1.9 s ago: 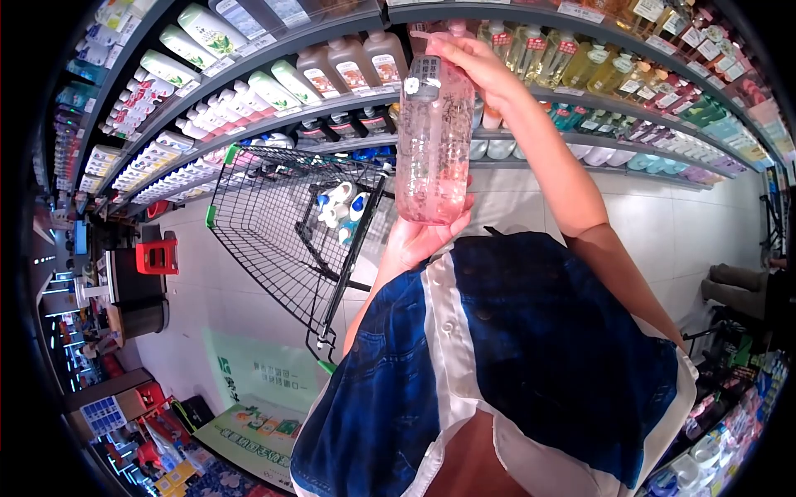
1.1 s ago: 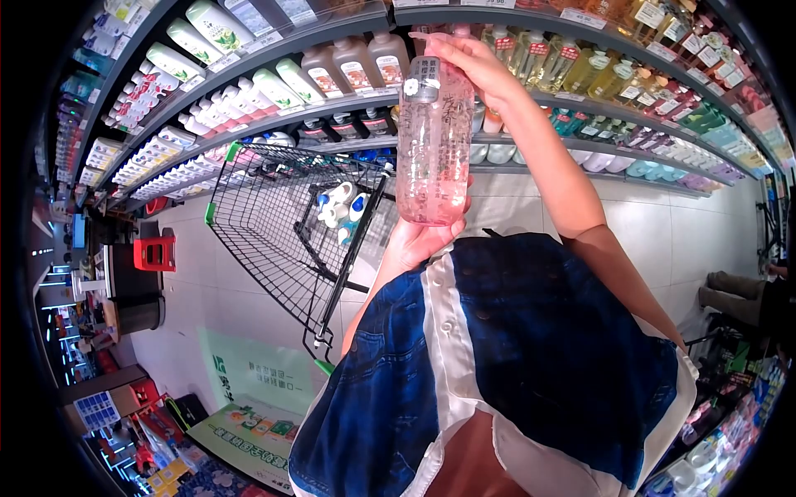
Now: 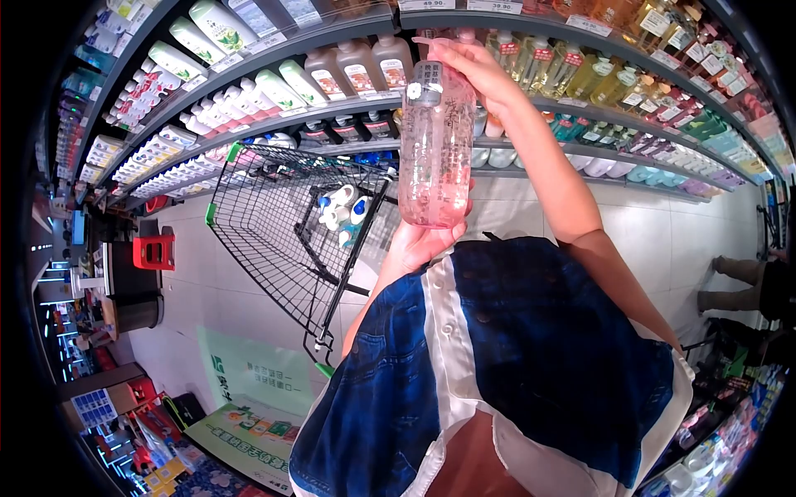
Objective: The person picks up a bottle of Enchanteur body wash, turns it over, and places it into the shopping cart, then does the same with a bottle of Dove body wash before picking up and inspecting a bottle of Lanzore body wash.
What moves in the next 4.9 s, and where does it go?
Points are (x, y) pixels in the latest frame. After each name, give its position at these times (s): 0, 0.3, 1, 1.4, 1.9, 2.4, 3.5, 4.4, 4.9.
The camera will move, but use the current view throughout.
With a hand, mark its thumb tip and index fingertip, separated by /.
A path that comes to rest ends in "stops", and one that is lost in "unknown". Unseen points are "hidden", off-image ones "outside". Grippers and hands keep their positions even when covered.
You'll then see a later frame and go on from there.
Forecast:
left hand: (427, 189)/(455, 177) (425, 188)/(453, 176) (426, 185)/(455, 173) (429, 186)/(458, 174) (429, 188)/(458, 176) (430, 191)/(458, 178) (431, 186)/(457, 175) (435, 176)/(457, 170) (434, 174)/(455, 167)
right hand: (436, 48)/(425, 50) (430, 49)/(422, 51) (430, 49)/(421, 49) (431, 50)/(423, 51) (434, 49)/(424, 51) (431, 51)/(423, 54) (431, 49)/(422, 49) (446, 42)/(435, 50) (452, 38)/(438, 47)

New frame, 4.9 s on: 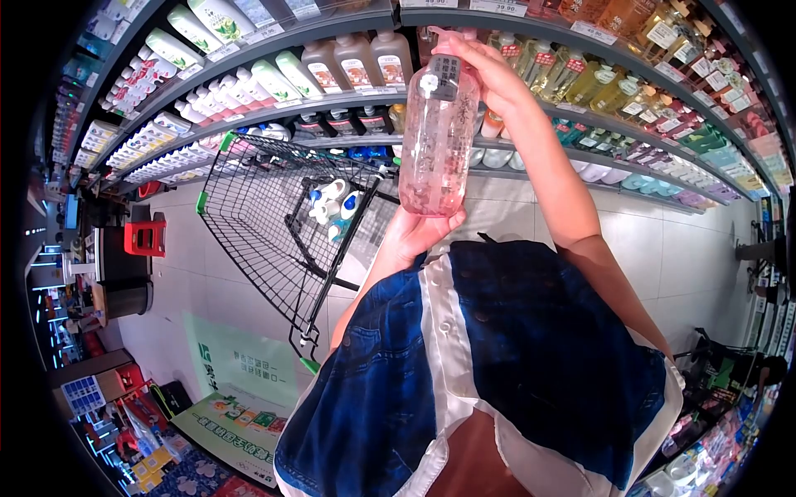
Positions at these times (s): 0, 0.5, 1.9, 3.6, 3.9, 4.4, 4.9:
clear pink pump bottle of body wash: (440, 132) (456, 120) (452, 119) (459, 123) stops
left hand: (425, 176)/(447, 170) (414, 174)/(452, 165) (406, 185)/(441, 156) unknown
right hand: (451, 38)/(436, 46) (524, 31)/(462, 25) (476, 33)/(433, 28) (490, 35)/(438, 28) (490, 34)/(438, 28) (488, 34)/(441, 27) (486, 37)/(444, 31)

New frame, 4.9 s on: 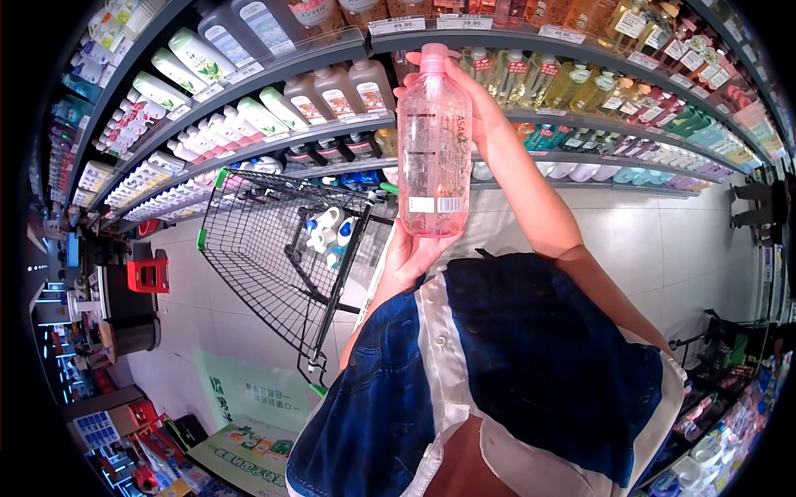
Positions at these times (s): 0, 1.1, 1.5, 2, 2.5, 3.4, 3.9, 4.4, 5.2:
clear pink pump bottle of body wash: (435, 148) (440, 151) (444, 151) (449, 152) (449, 153) (373, 239) (284, 260) (288, 229) (334, 286)
right hand: (449, 60)/(410, 58) (463, 68)/(425, 64) (468, 69)/(429, 64) (468, 68)/(429, 64) (470, 67)/(432, 66) (343, 245)/(314, 223) (228, 293)/(221, 264) (231, 248)/(231, 232) (295, 278)/(305, 276)

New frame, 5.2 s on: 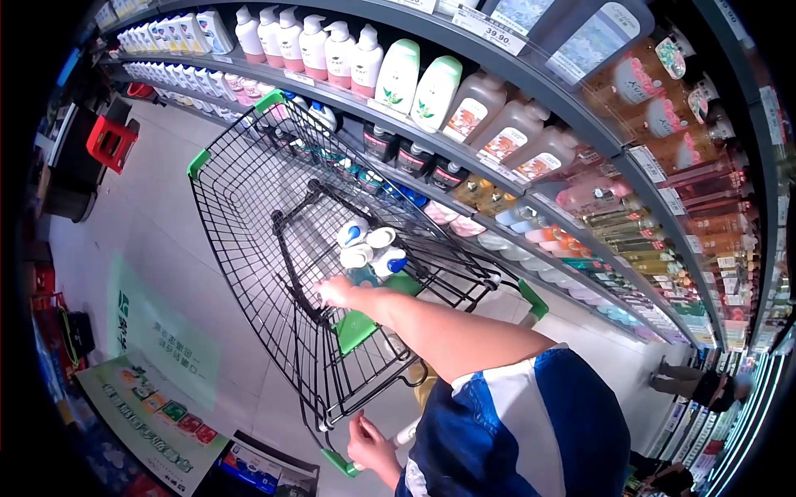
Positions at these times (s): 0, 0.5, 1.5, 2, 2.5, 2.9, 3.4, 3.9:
clear pink pump bottle of body wash: (323, 296) (340, 300) (358, 310) stops
left hand: (361, 419)/(362, 415) (365, 421)/(367, 416) (379, 422)/(378, 416) (392, 426)/(377, 421) (407, 426)/(390, 424) (410, 430)/(393, 427) (416, 430)/(398, 421) (455, 424)/(440, 422)
right hand: (315, 295)/(325, 295) (351, 321)/(354, 328) (484, 358)/(486, 353) (502, 349)/(506, 339) (518, 350)/(520, 339) (516, 354)/(517, 343) (524, 354)/(530, 344) (541, 343)/(544, 336)

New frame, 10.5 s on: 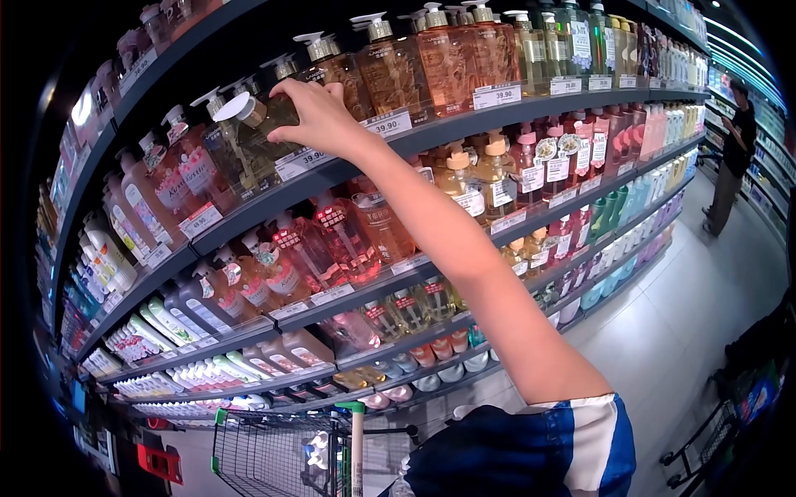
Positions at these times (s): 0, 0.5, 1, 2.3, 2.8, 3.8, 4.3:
yellow-green Lanzore pump bottle of body wash: hidden hidden hidden (367, 275) (375, 277) (353, 305) (357, 313)

